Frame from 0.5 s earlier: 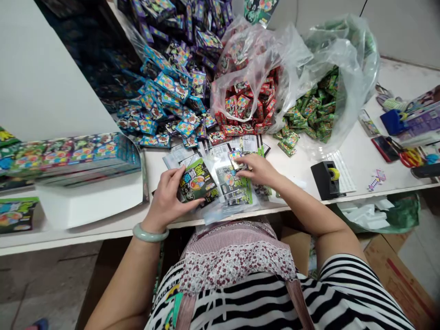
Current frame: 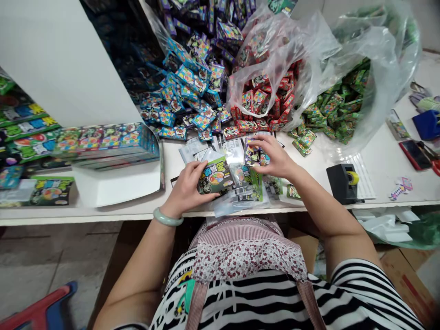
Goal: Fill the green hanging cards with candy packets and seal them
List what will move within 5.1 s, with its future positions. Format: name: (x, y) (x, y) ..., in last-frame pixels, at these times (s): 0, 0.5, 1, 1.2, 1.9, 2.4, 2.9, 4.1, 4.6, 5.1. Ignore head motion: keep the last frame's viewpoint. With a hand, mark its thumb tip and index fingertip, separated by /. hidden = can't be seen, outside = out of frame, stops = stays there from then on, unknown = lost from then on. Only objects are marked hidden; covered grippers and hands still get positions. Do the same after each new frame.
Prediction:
green hanging card: (217, 175) (222, 181) (213, 176) (204, 173) (198, 172) (214, 177) (222, 181) (237, 201) stops
purple candy packet: (253, 155) (243, 178) hidden hidden hidden hidden hidden hidden hidden hidden
blue candy packet: hidden hidden hidden (214, 125) (240, 160) (246, 159) (245, 176) hidden hidden hidden
left hand: (219, 194)/(210, 160) (221, 196)/(216, 164) (218, 192)/(206, 160) (209, 191)/(194, 157) (205, 189)/(188, 157) (216, 195)/(207, 162) (223, 199)/(218, 165) (226, 195)/(223, 181) (223, 182)/(223, 184) (231, 179)/(227, 180)
right hand: (252, 166)/(243, 145) (245, 189)/(233, 170) (229, 165)/(220, 157) (208, 124)/(214, 121) (243, 170)/(241, 166) (244, 173)/(236, 150) (246, 190)/(232, 169) (246, 188)/(250, 174) (247, 182)/(249, 181) (240, 180)/(244, 178)

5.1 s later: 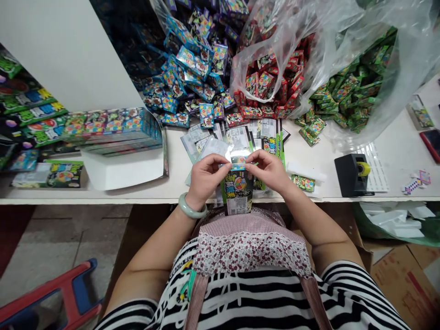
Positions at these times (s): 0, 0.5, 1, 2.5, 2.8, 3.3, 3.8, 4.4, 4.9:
green hanging card: (237, 188) (237, 187) (233, 182) (237, 190) (235, 187) (237, 188) (86, 149) (113, 142) (113, 142)
green hanging card: hidden hidden hidden hidden hidden hidden (240, 170) (240, 170) (218, 170)
left hand: (233, 165)/(228, 166) (229, 172)/(229, 167) (222, 167)/(219, 161) (231, 168)/(229, 168) (226, 165)/(227, 167) (235, 168)/(225, 161) (78, 168)/(63, 147) (176, 153)/(165, 144) (206, 170)/(210, 165)
right hand: (242, 166)/(246, 165) (242, 172)/(243, 173) (300, 174)/(298, 170) (236, 166)/(237, 166) (234, 161)/(235, 160) (233, 161)/(235, 157) (243, 147)/(245, 144) (238, 152)/(236, 152) (218, 152)/(220, 142)

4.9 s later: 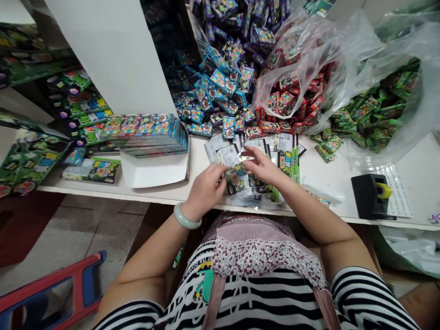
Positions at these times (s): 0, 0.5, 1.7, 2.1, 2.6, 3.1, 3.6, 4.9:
green hanging card: (237, 179) (248, 177) hidden (244, 177) (250, 194) (249, 202) (248, 202) (246, 193)
left hand: (228, 178)/(231, 174) (238, 170)/(234, 169) unknown
right hand: (240, 162)/(241, 153) (268, 162)/(269, 150) (249, 170)/(252, 154) (256, 189)/(265, 186) (266, 182)/(268, 164) (264, 175)/(265, 170) (253, 176)/(258, 174) (307, 182)/(306, 182)

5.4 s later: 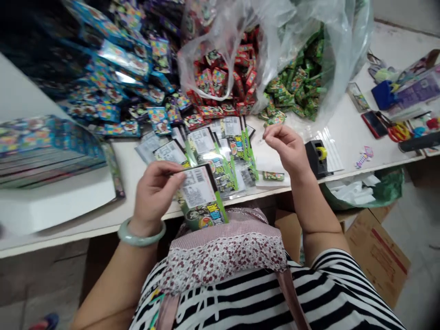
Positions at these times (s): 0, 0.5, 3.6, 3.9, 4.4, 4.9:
green hanging card: (203, 197) (172, 213) (203, 163) stops
white sheet of oval stickers: hidden hidden (348, 123) (250, 159) (228, 191) (229, 192)
left hand: (185, 174)/(179, 172) (167, 178)/(172, 179) unknown
right hand: (262, 140)/(266, 145) (175, 175)/(186, 174) (349, 148)/(352, 137) (258, 183)/(267, 165) (250, 165)/(248, 160) (249, 169)/(246, 162)

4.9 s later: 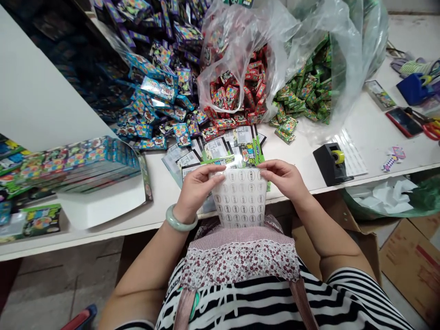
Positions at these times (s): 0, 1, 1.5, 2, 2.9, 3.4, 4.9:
white sheet of oval stickers: (240, 196) (234, 200) (235, 202) (237, 206) (236, 203) stops
left hand: (225, 176)/(223, 169) (227, 177)/(222, 167) (242, 182)/(239, 185) (243, 183)/(240, 189) (235, 181)/(231, 181) (226, 179)/(223, 181) (224, 179)/(221, 182)
right hand: (259, 173)/(256, 168) (252, 181)/(251, 180) (256, 181)/(254, 180) (250, 184)/(250, 187) (242, 181)/(242, 181) (244, 177)/(242, 179) (237, 179)/(235, 180)

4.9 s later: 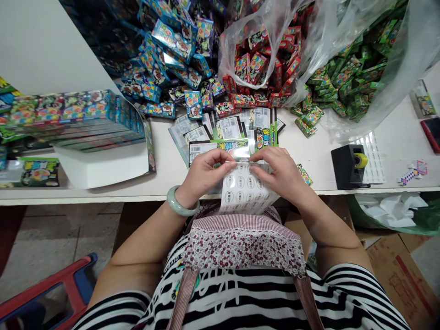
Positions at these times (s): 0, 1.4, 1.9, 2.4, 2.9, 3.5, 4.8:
white sheet of oval stickers: (246, 191) (249, 191) (249, 191) (247, 190) (253, 192) (252, 181) (281, 169)
green candy packet: (304, 175) (304, 175) (304, 175) (304, 175) (304, 175) hidden (334, 168)
left hand: (238, 164)/(233, 166) (238, 167)/(235, 170) (237, 167)/(234, 170) (233, 164)/(228, 170) (241, 164)/(234, 171) (231, 157)/(224, 162) (278, 134)/(270, 133)
right hand: (252, 166)/(249, 166) (251, 168)/(251, 171) (251, 168)/(250, 170) (247, 166)/(244, 164) (245, 164)/(243, 164) (281, 159)/(278, 152) (322, 178)/(328, 167)

